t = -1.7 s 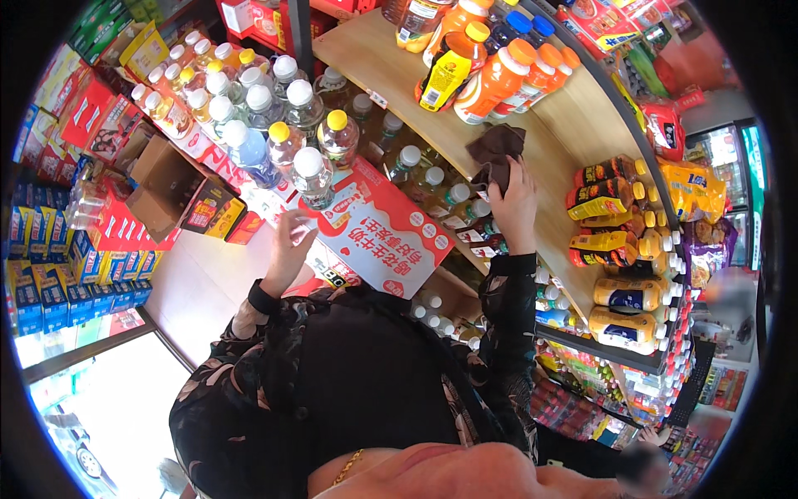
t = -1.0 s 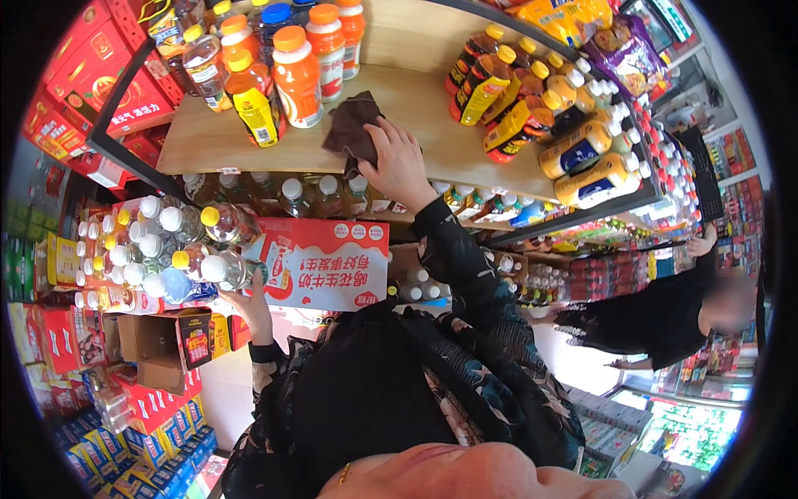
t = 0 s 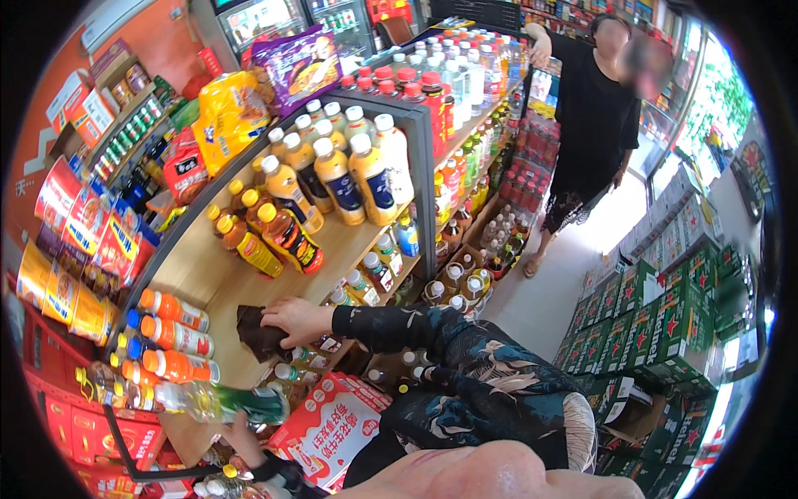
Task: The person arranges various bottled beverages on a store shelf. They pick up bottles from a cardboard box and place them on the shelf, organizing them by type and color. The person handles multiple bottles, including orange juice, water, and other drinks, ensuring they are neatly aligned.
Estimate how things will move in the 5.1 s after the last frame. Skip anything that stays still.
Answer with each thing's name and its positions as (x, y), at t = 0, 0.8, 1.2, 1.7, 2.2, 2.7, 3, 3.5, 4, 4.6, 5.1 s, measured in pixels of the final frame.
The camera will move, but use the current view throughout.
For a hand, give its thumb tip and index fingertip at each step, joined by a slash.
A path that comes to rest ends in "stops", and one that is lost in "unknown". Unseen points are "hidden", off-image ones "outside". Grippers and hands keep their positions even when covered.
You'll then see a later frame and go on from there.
dark brown cloth: (259, 332) (257, 331) (258, 326) (257, 333) (270, 335) (264, 331) (262, 329) (266, 326) (262, 331) (262, 336) (224, 312)
clear green-label bottle with white cap: (227, 402) (205, 261) (211, 253) stops
left hand: (240, 411)/(216, 399) (220, 269)/(208, 265) (226, 261)/(199, 257) (237, 295)/(216, 284) (257, 315)/(251, 306) (284, 342)/(252, 316) (276, 337)/(251, 317) (263, 335)/(251, 319) (260, 345)/(249, 331) (305, 406)/(296, 397) (327, 465)/(323, 457)
right hand: (285, 343)/(264, 324) (288, 358)/(265, 330) (290, 352)/(266, 325) (285, 352)/(266, 326) (280, 347)/(266, 324) (278, 347)/(265, 325) (276, 345)/(265, 323) (274, 346)/(261, 323) (277, 349)/(262, 325) (288, 344)/(265, 320) (236, 318)/(217, 298)

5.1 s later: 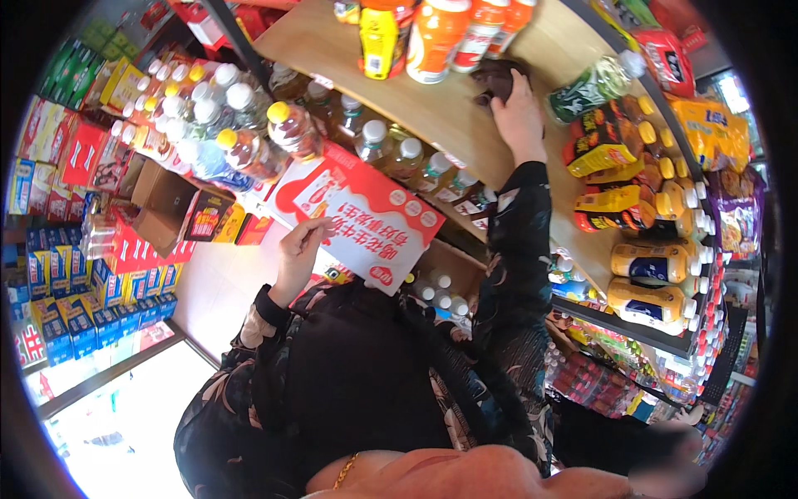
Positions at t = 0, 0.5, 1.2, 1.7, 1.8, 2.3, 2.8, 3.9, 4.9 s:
dark brown cloth: (499, 80) (415, 108) (421, 130) (384, 224) (364, 215) (369, 230) stops
orange juice bottle with swirl label: (438, 37) (438, 37) (438, 37) (438, 37) (438, 37) (438, 37) (442, 32) (547, 132) (547, 132)
left hand: (320, 229)/(328, 220) (304, 216)/(315, 208) (290, 216)/(298, 204) (306, 210)/(316, 202) (315, 213)/(325, 205) (351, 238)/(368, 204) (359, 250)/(378, 229) stops
right hand: (495, 96)/(515, 70) (405, 136)/(424, 98) (426, 172)/(428, 127) (381, 250)/(399, 217) (363, 247)/(374, 212) (406, 107)/(453, 82) (416, 65)/(472, 48) (583, 196)/(612, 220) (576, 211)/(602, 224)

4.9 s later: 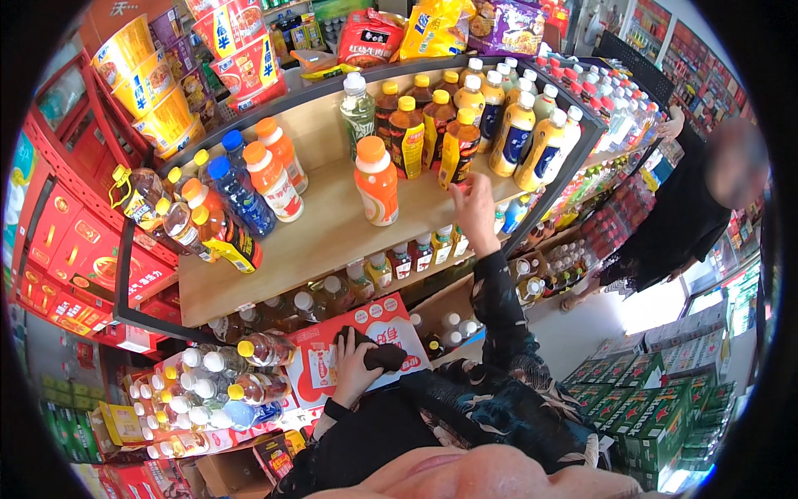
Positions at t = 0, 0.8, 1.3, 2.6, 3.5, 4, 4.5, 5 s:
orange juice bottle with swirl label: (375, 182) (375, 182) (375, 182) (378, 175) (398, 136) stops
orange juice bottle with white label: (273, 182) (273, 182) (273, 182) (273, 182) (273, 182) (298, 177) (423, 154) (417, 155)
iced tea bottle with yellow cap and tag: (407, 137) (421, 163) (492, 173) stops
right hand: (447, 188)/(467, 170) (413, 186)/(444, 159) (480, 196)/(514, 169) (377, 211)/(397, 175) (335, 205)/(342, 170) (302, 201)/(315, 166) (419, 173)/(447, 148) (323, 194)/(327, 162)

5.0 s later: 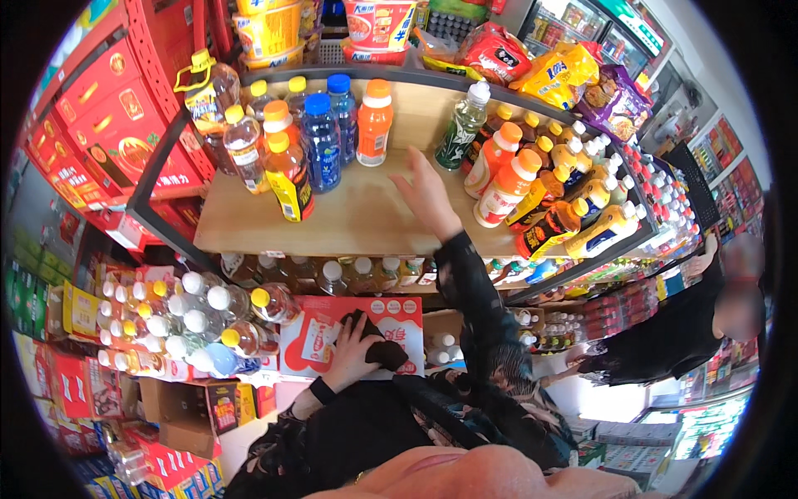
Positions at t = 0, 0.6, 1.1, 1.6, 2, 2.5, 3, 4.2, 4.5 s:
orange juice bottle: (374, 124) (426, 188) (523, 217) (521, 215) (520, 215) (528, 217) stops
orange juice bottle: (281, 126) (281, 126) (281, 126) (281, 126) (281, 126) (281, 126) (279, 151) (363, 179) (441, 215)
iced tea bottle with yellow cap and tag: (289, 177) (289, 177) (289, 177) (289, 177) (289, 177) (289, 177) (289, 177) (328, 198) (343, 194)
left hand: (378, 363)/(381, 340) (375, 364)/(376, 340) (372, 362)/(375, 340) (375, 363)/(377, 340) (379, 363)/(381, 341) (387, 365)/(385, 335) (387, 358)/(377, 331) (339, 227)/(311, 203) (356, 216)/(331, 190)
right hand: (393, 178)/(409, 150) (407, 216)/(440, 183) (493, 235)/(535, 221) (490, 247)/(524, 232) (496, 255)/(525, 236) (406, 255)/(410, 225) (274, 115)/(271, 90) (371, 179)/(376, 157) (444, 218)/(457, 192)

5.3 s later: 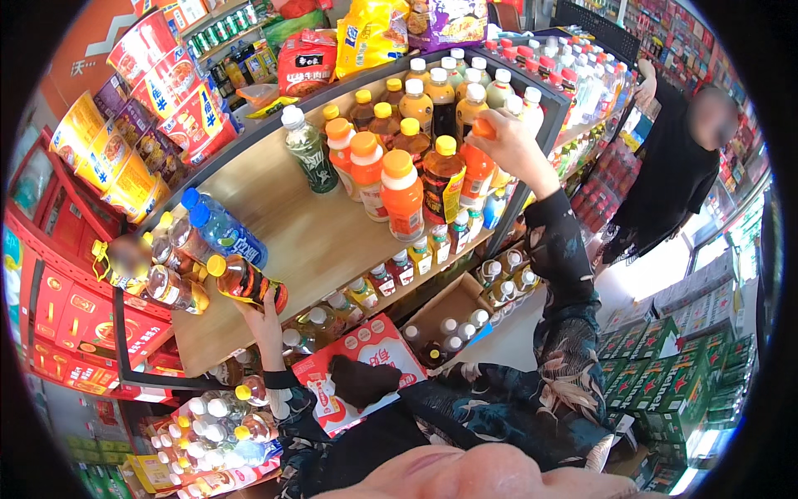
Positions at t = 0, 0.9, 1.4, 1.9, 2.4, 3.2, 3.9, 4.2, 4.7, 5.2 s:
orange juice bottle: (478, 165) (468, 160) (463, 155) (471, 155) stops
iced tea bottle with yellow cap and tag: (247, 283) (241, 288) (239, 289) (277, 253) (317, 186) (323, 181) (319, 219) stops
iced tea bottle with yellow cap and tag: (443, 181) (443, 181) (443, 181) (443, 181) (443, 181) (443, 181) (443, 181) (441, 179) (441, 178) (438, 137)
left hand: (269, 290)/(238, 283) (261, 293)/(227, 287) (259, 293)/(228, 288) (300, 263)/(277, 253) (334, 208)/(305, 185) (339, 201)/(320, 188) (338, 239)/(314, 226) stops
right hand: (472, 141)/(480, 120) (469, 184)/(505, 169) (465, 182)/(502, 166) (408, 284)/(404, 262) (374, 276)/(366, 255) (372, 279)/(366, 258) (448, 229)/(461, 214) (436, 217)/(462, 189) (436, 217)/(461, 188) (468, 152)/(488, 123)

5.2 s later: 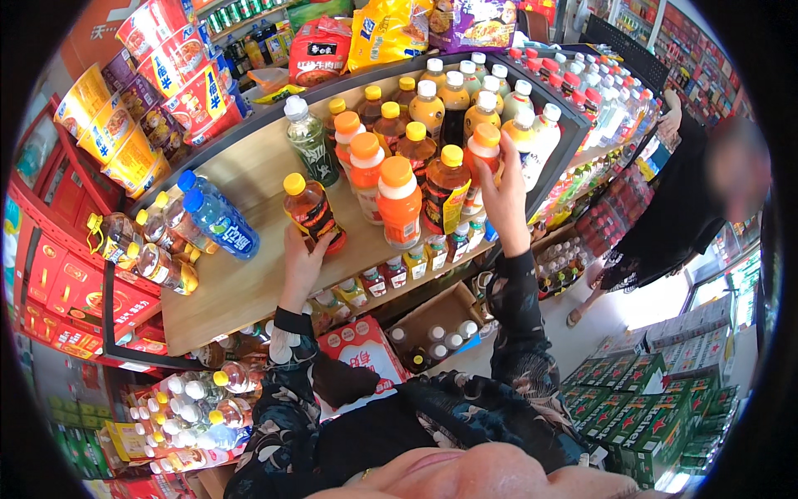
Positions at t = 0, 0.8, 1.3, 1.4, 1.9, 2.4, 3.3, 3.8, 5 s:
orange juice bottle: (481, 166) (468, 222) (483, 173) (479, 170) (478, 168) (478, 168) (478, 168) (478, 168) hidden
iced tea bottle with yellow cap and tag: (313, 215) (314, 229) (316, 229) (317, 230) (316, 228) (450, 253) (449, 192) (441, 204) hidden
blue drink bottle: (201, 190) (201, 190) (201, 190) (201, 190) (201, 190) (201, 190) (201, 190) (201, 190) (257, 167)
left hand: (330, 235)/(310, 219) (334, 248)/(309, 222) (334, 251)/(307, 223) (336, 250)/(308, 223) (336, 252)/(312, 226) (438, 288)/(421, 247) (423, 244)/(359, 190) (359, 320)/(356, 302) (301, 406)/(300, 400)
right hand: (478, 163)/(504, 136) (467, 207)/(488, 190) (472, 158)/(496, 143) (468, 152)/(493, 135) (471, 201)/(504, 169) (425, 284)/(445, 244) (441, 227)/(463, 202) (385, 284)/(386, 248) (257, 200)/(275, 156)

